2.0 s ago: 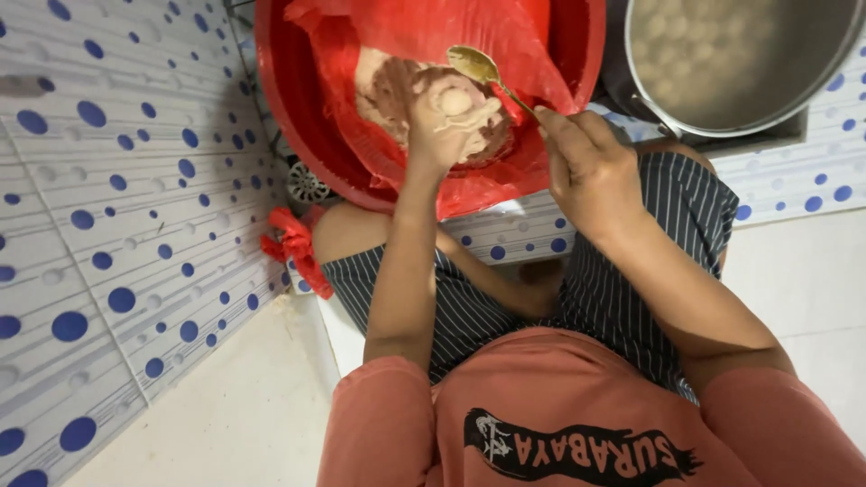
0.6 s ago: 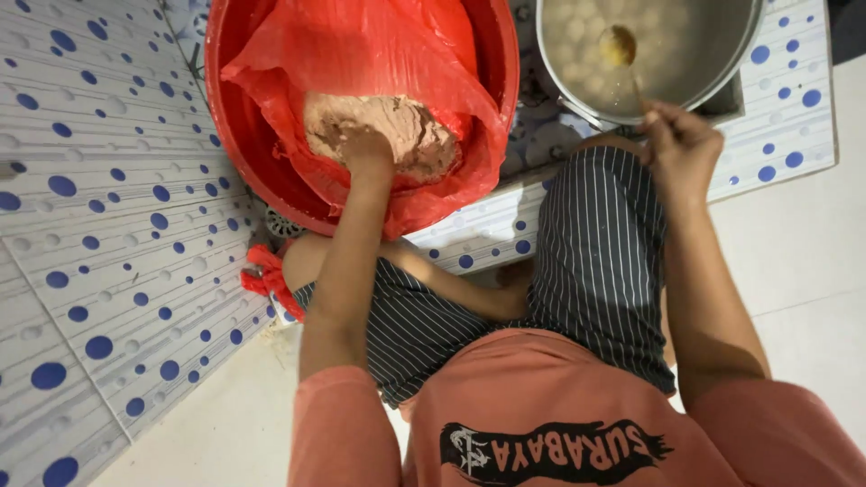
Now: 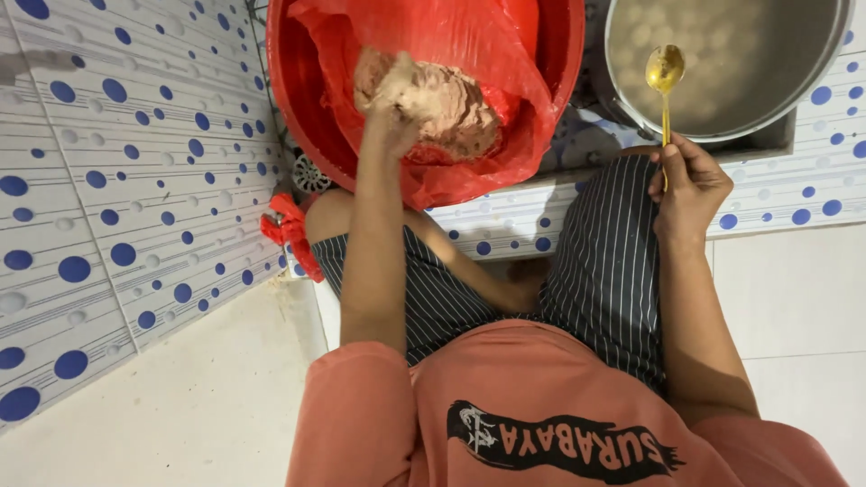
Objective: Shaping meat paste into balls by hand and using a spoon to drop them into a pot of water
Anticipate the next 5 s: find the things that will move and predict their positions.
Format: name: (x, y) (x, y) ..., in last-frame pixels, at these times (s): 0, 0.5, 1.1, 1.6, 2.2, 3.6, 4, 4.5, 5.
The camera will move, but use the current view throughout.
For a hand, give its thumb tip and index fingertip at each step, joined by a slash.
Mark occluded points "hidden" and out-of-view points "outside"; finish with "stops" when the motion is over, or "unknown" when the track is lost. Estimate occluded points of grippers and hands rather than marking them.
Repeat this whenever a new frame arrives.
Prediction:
gold spoon: (666, 96) (669, 96) (671, 94) (670, 97) (669, 96) (488, 122) (686, 91) (562, 116) (495, 132)
meat paste ball: hidden (426, 89) (427, 99) (434, 103) (440, 100) (464, 107) (670, 72) hidden hidden
left hand: (429, 96)/(420, 82) (460, 83)/(431, 75) (465, 101)/(441, 84) (465, 105)/(455, 91) (467, 109)/(462, 85) (470, 110)/(472, 102) (469, 97)/(457, 110) (470, 83)/(470, 76) (496, 94)/(483, 77)
right hand: (668, 144)/(668, 133) (671, 142)/(671, 131) (673, 141)/(673, 131) (671, 141)/(673, 131) (670, 141)/(671, 132) (522, 151)/(517, 144) (699, 127)/(700, 119) (597, 151)/(591, 141) (520, 153)/(514, 142)

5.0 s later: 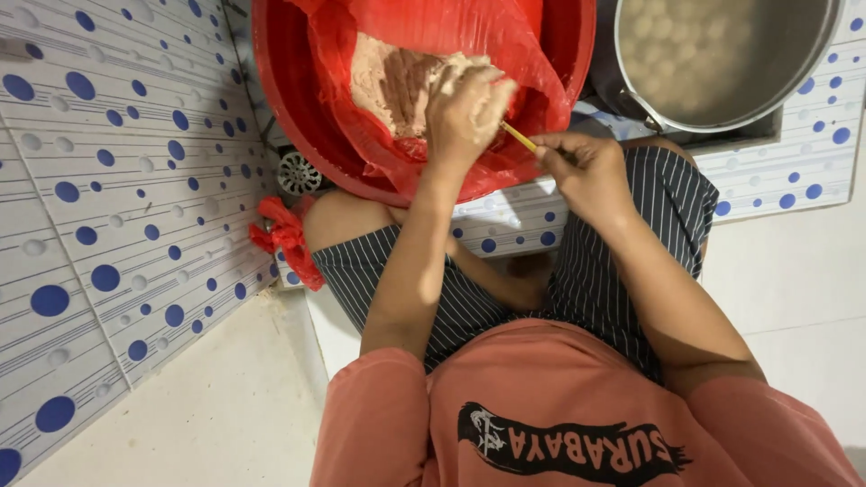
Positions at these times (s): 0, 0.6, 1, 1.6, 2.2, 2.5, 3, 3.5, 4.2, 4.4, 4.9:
gold spoon: (510, 130) (573, 114) (584, 107) (586, 104) (586, 104) (587, 102) (556, 86) (488, 81) (571, 106) (706, 88) (616, 116)
meat paste ball: hidden hidden hidden hidden hidden (446, 99) (451, 96) (452, 96) (551, 83) (693, 67) hidden
left hand: (512, 91)/(498, 73) (479, 83)/(466, 78) (498, 95)/(495, 86) (489, 102)/(486, 84) (471, 94)/(471, 79) (482, 108)/(469, 91) (491, 98)/(479, 88) (486, 110)/(476, 88) (474, 96)/(467, 91) (456, 100)/(448, 79) (439, 53)/(442, 68)
right hand: (538, 152)/(531, 141) (598, 149)/(592, 139) (604, 142)/(600, 133) (605, 140)/(602, 131) (604, 141)/(602, 132) (606, 140)/(602, 131) (592, 130)/(586, 115) (544, 121)/(531, 107) (606, 141)/(601, 128) (713, 129)/(713, 119) (643, 164)/(635, 153)

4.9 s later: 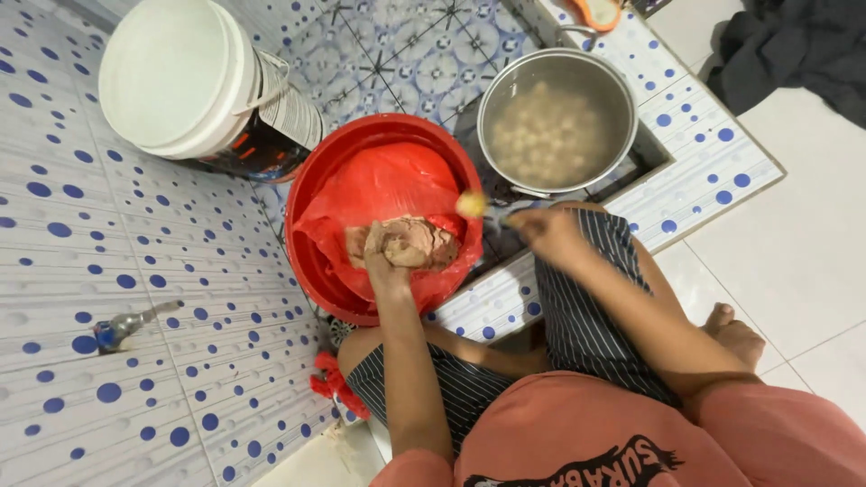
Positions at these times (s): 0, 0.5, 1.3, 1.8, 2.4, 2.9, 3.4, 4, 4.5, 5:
gold spoon: (489, 210) (473, 272) (492, 259) (481, 238) (477, 233) (478, 233) (479, 235) (477, 236) (454, 218) (394, 232)
left hand: (378, 222)/(382, 228) (448, 251)/(447, 248) (376, 243)/(389, 247) (414, 252)/(396, 238) (417, 230)/(405, 223) (391, 226)/(395, 224) (413, 234)/(400, 230) (412, 230)/(409, 230) (392, 232)/(393, 242) (415, 236)/(407, 238)
right hand: (524, 228)/(518, 224) (496, 278)/(487, 276) (523, 279)/(516, 268) (507, 255)/(502, 247) (503, 249)/(497, 242) (503, 250)/(498, 243) (504, 252)/(499, 245) (499, 253)/(496, 247) (480, 236)/(476, 226) (441, 232)/(415, 232)

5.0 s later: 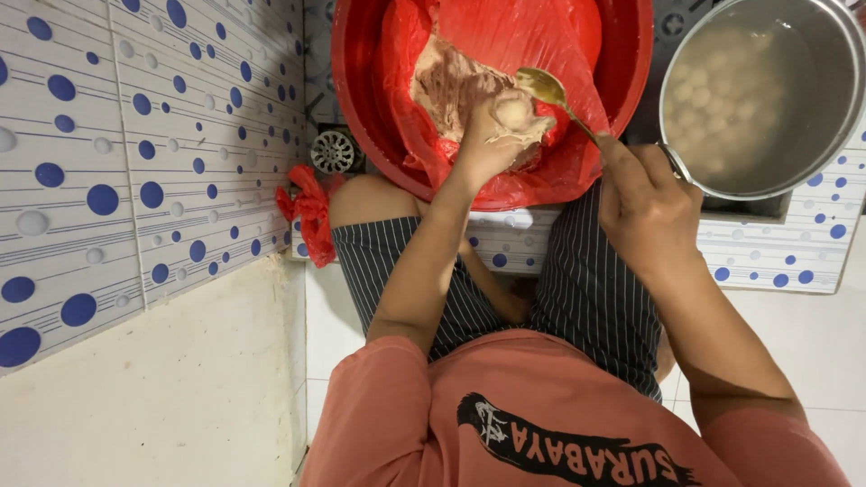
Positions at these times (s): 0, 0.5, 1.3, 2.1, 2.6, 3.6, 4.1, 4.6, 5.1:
gold spoon: (567, 110) (547, 139) (718, 108) (565, 155) (578, 147) (601, 127) stops
meat paste ball: (510, 112) (525, 122) (695, 93) hidden hidden hidden hidden hidden hidden
left hand: (553, 124)/(537, 118) (535, 134)/(531, 116) (521, 110)/(512, 110) (558, 120)/(552, 116) (495, 93)/(479, 79) (518, 112)/(511, 106) (531, 118)/(512, 95) (532, 118)/(517, 92) (515, 108)/(520, 97)
right hand: (632, 160)/(602, 136) (582, 172)/(573, 162) (725, 144)/(722, 132) (588, 167)/(576, 162) (606, 178)/(602, 165) (614, 166)/(614, 152) stops

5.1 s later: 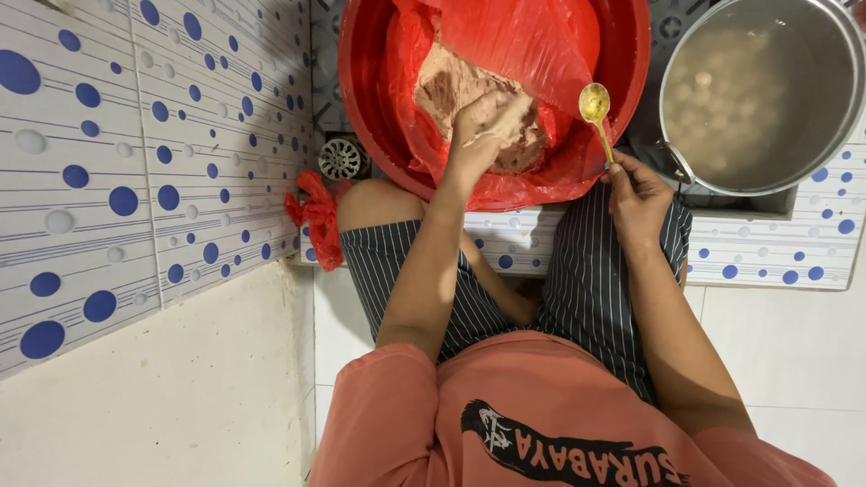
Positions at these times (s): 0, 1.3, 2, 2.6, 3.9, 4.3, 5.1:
gold spoon: (599, 126) (532, 112) (720, 93) (784, 70) (667, 144) (668, 148) (665, 153)
meat paste ball: hidden (494, 117) (708, 68) hidden hidden hidden hidden
left hand: (512, 111)/(517, 101) (526, 126)/(519, 119) (494, 123)/(495, 125) (477, 120)/(468, 112) (452, 126)/(446, 116) (441, 129)/(437, 126) (492, 154)/(490, 133)
right hand: (613, 165)/(612, 151) (589, 145)/(566, 128) (733, 136)/(725, 126) (799, 99)/(794, 100) (669, 191)/(657, 182) (670, 194)/(659, 183) (666, 198)/(658, 187)

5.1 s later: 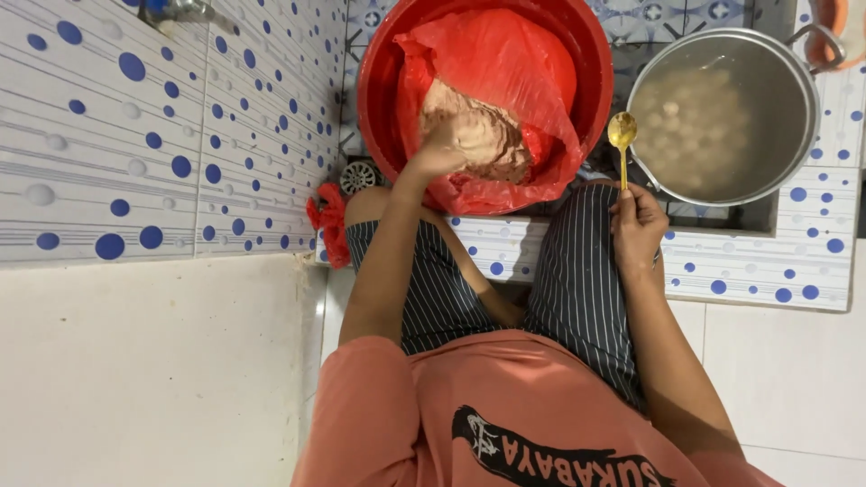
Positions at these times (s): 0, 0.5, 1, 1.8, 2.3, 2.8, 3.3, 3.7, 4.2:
gold spoon: (622, 152) (621, 155) (621, 155) (621, 150) (619, 150) (619, 149) (619, 148) (619, 132) (511, 82)
left hand: (475, 154)/(475, 139) (440, 86)/(450, 87) (473, 125)/(458, 116) (491, 120)/(487, 106) (487, 129)/(486, 111) (494, 117)/(491, 101) (497, 110)/(493, 93) (493, 104)/(485, 104) (510, 113)/(501, 99)
right hand: (627, 190)/(620, 182) (625, 194)/(620, 186) (624, 192)/(620, 184) (623, 188)/(617, 182) (622, 186)/(616, 182) (622, 186)/(616, 182) (621, 186)/(616, 180) (622, 169)/(617, 165) (547, 118)/(536, 99)

